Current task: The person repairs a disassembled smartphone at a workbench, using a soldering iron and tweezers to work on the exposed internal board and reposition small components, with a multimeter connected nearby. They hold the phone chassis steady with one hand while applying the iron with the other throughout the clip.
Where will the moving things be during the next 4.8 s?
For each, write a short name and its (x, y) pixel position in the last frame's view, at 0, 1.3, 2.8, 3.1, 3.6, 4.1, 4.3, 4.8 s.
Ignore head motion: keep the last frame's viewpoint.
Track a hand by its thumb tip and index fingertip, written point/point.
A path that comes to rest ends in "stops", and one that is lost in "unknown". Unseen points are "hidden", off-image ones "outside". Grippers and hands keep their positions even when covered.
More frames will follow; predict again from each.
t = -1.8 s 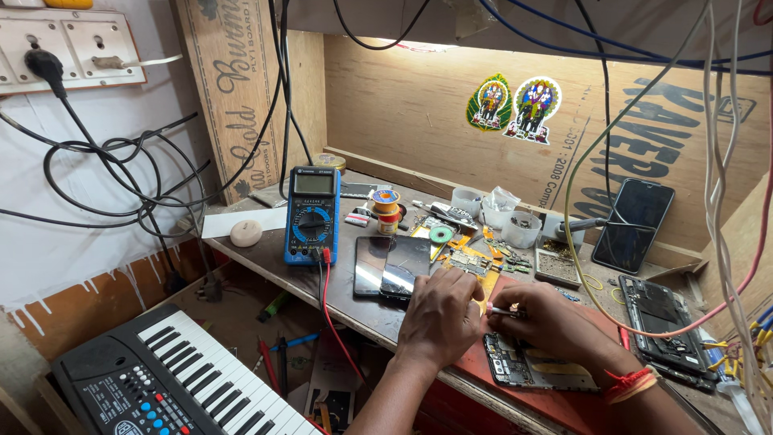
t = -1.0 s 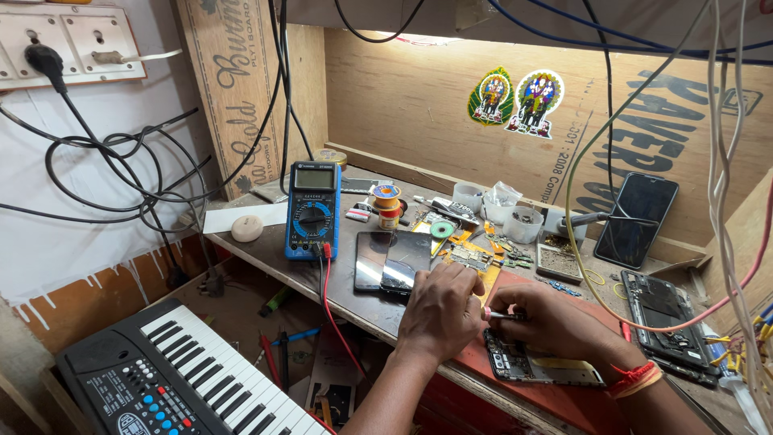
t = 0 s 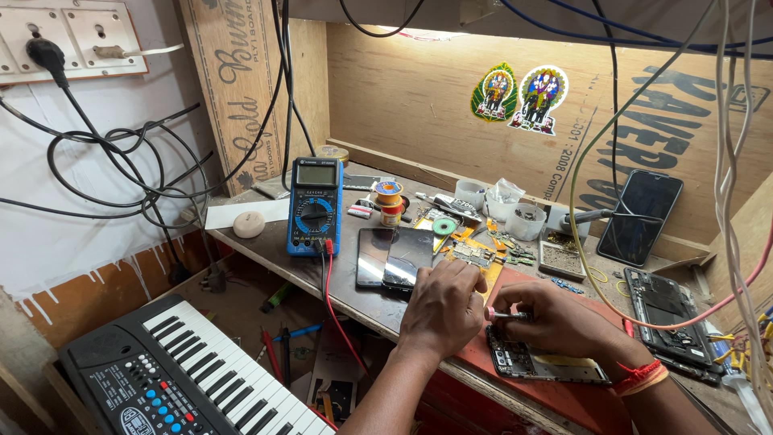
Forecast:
small precision screwdriver: (508, 315) (512, 283) (503, 283) (504, 283) (503, 284) (503, 286) (504, 285) (548, 257)
left hand: (471, 293)/(477, 291) (471, 293)/(476, 290) (471, 291)/(475, 289) (469, 292)/(474, 290) (471, 292)/(475, 290) (470, 293)/(475, 290) (470, 293)/(475, 290) (492, 321)/(479, 307)
right hand: (500, 328)/(490, 316) (518, 271)/(527, 242) (506, 287)/(514, 253) (506, 290)/(514, 252) (507, 286)/(516, 253) (503, 286)/(514, 255) (503, 284)/(515, 250) (535, 256)/(528, 244)

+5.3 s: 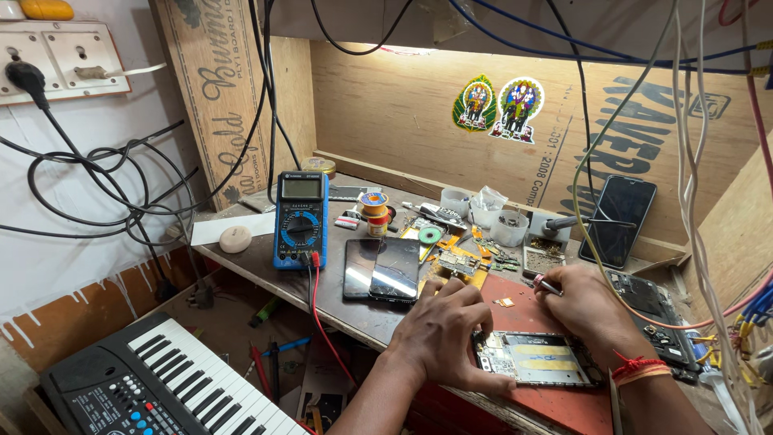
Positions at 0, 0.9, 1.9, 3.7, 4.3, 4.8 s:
small precision screwdriver: (551, 288) (542, 289) (511, 311) (514, 309) (508, 314) (509, 320)
left hand: (509, 395)/(476, 335) (481, 327)/(470, 299) (467, 295)/(458, 294) unknown
right hand: (543, 293)/(545, 286) (531, 296)/(536, 288) (499, 327)/(510, 330) (505, 323)/(514, 327) (501, 331)/(510, 331) (501, 338)/(512, 337)

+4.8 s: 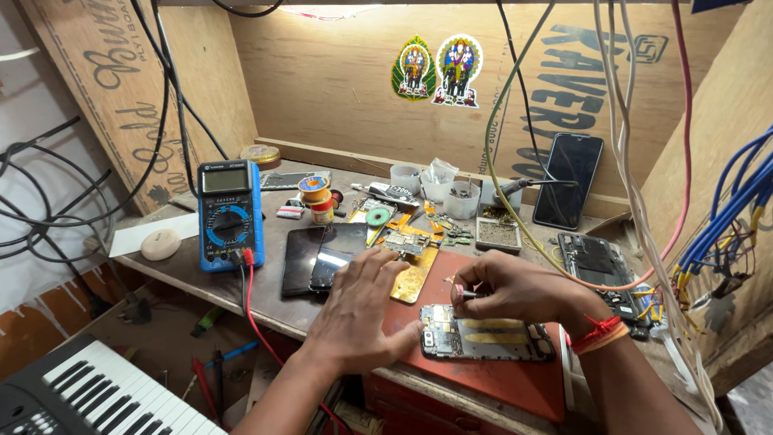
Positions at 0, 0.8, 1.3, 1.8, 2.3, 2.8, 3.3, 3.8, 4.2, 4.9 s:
small precision screwdriver: (469, 295) (478, 303) (478, 302) (477, 302) (476, 302) (477, 300) (488, 268) (473, 274) stops
left hand: (413, 327)/(396, 261) (430, 337)/(404, 262) stops
right hand: (462, 314)/(473, 312) (470, 324)/(482, 320) (470, 321)/(481, 319) (468, 321)/(479, 318) (466, 322)/(479, 317) (471, 314)/(474, 314) (488, 243)/(483, 218) (474, 251)/(488, 228) stops

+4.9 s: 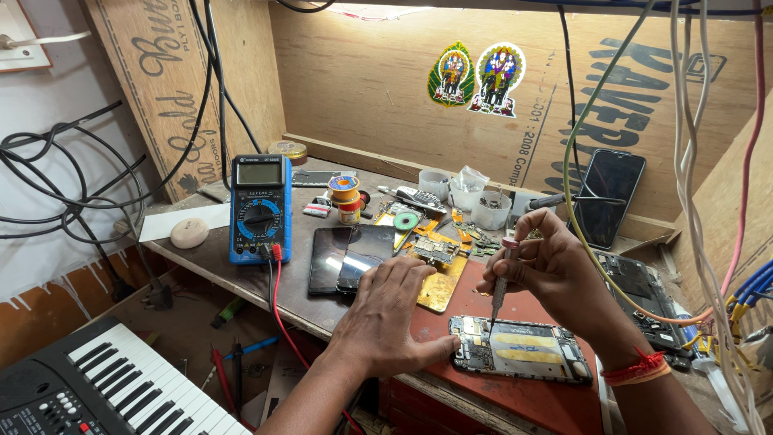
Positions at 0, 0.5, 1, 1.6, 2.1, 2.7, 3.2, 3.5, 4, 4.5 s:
left hand: (454, 346)/(429, 269) (452, 346)/(429, 268) (453, 346)/(429, 268) (453, 345)/(429, 268) (453, 345)/(428, 269) (453, 345)/(429, 267) (454, 345)/(429, 267) (452, 343)/(429, 269) (456, 359)/(452, 315) (457, 359)/(450, 314)
right hand: (501, 264)/(516, 243) (501, 265)/(515, 243) (505, 273)/(518, 249) (503, 279)/(500, 247) (499, 292)/(496, 250) (490, 289)/(503, 250) (493, 289)/(486, 248) (492, 290)/(475, 246) (498, 303)/(494, 248) (499, 302)/(499, 246)

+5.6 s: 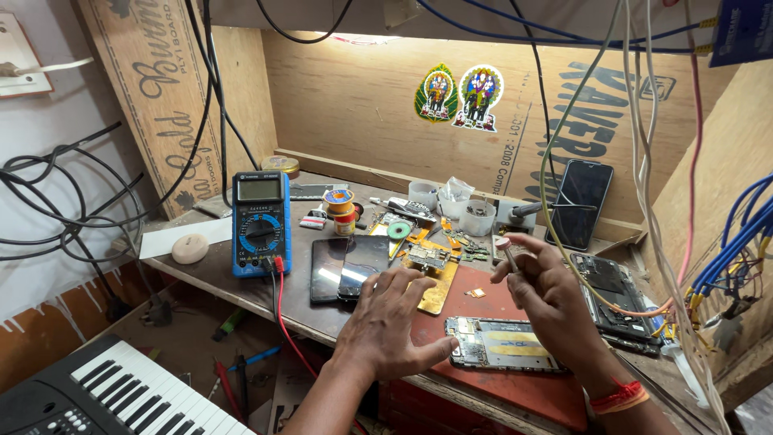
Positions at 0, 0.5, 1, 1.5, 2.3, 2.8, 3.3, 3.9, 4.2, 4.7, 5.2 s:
small precision screwdriver: (512, 262) (513, 271) (499, 271) (509, 292) (515, 351) (523, 359) (534, 323) (519, 327) stops
right hand: (510, 278)/(509, 238) (510, 280)/(505, 274) (497, 282)/(495, 272) (507, 298)/(510, 296) (494, 360)/(496, 348) (516, 372)/(509, 357) (542, 339)/(527, 276) (528, 317)/(548, 277) stops

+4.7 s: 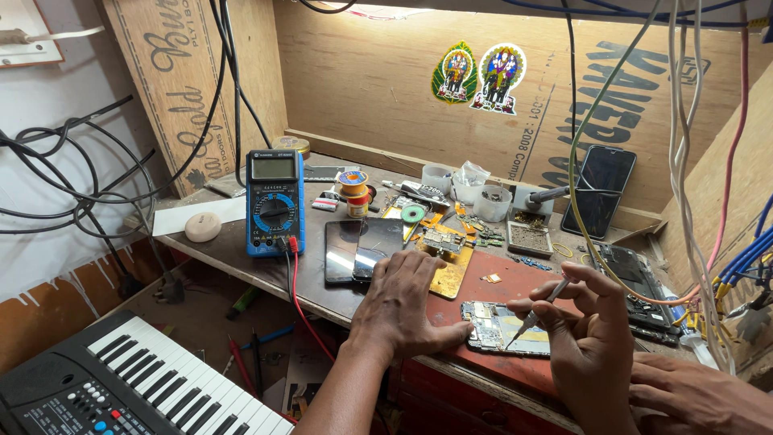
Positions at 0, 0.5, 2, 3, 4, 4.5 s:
left hand: (468, 332)/(440, 263) (468, 332)/(441, 263) (491, 383)/(496, 339) (486, 390)/(495, 345) (486, 386)/(485, 336) (493, 376)/(470, 310)
right hand: (544, 307)/(568, 268) (544, 305)/(571, 267) (545, 298)/(570, 263) (556, 301)/(590, 265) (540, 305)/(564, 269) (525, 316)/(548, 272)

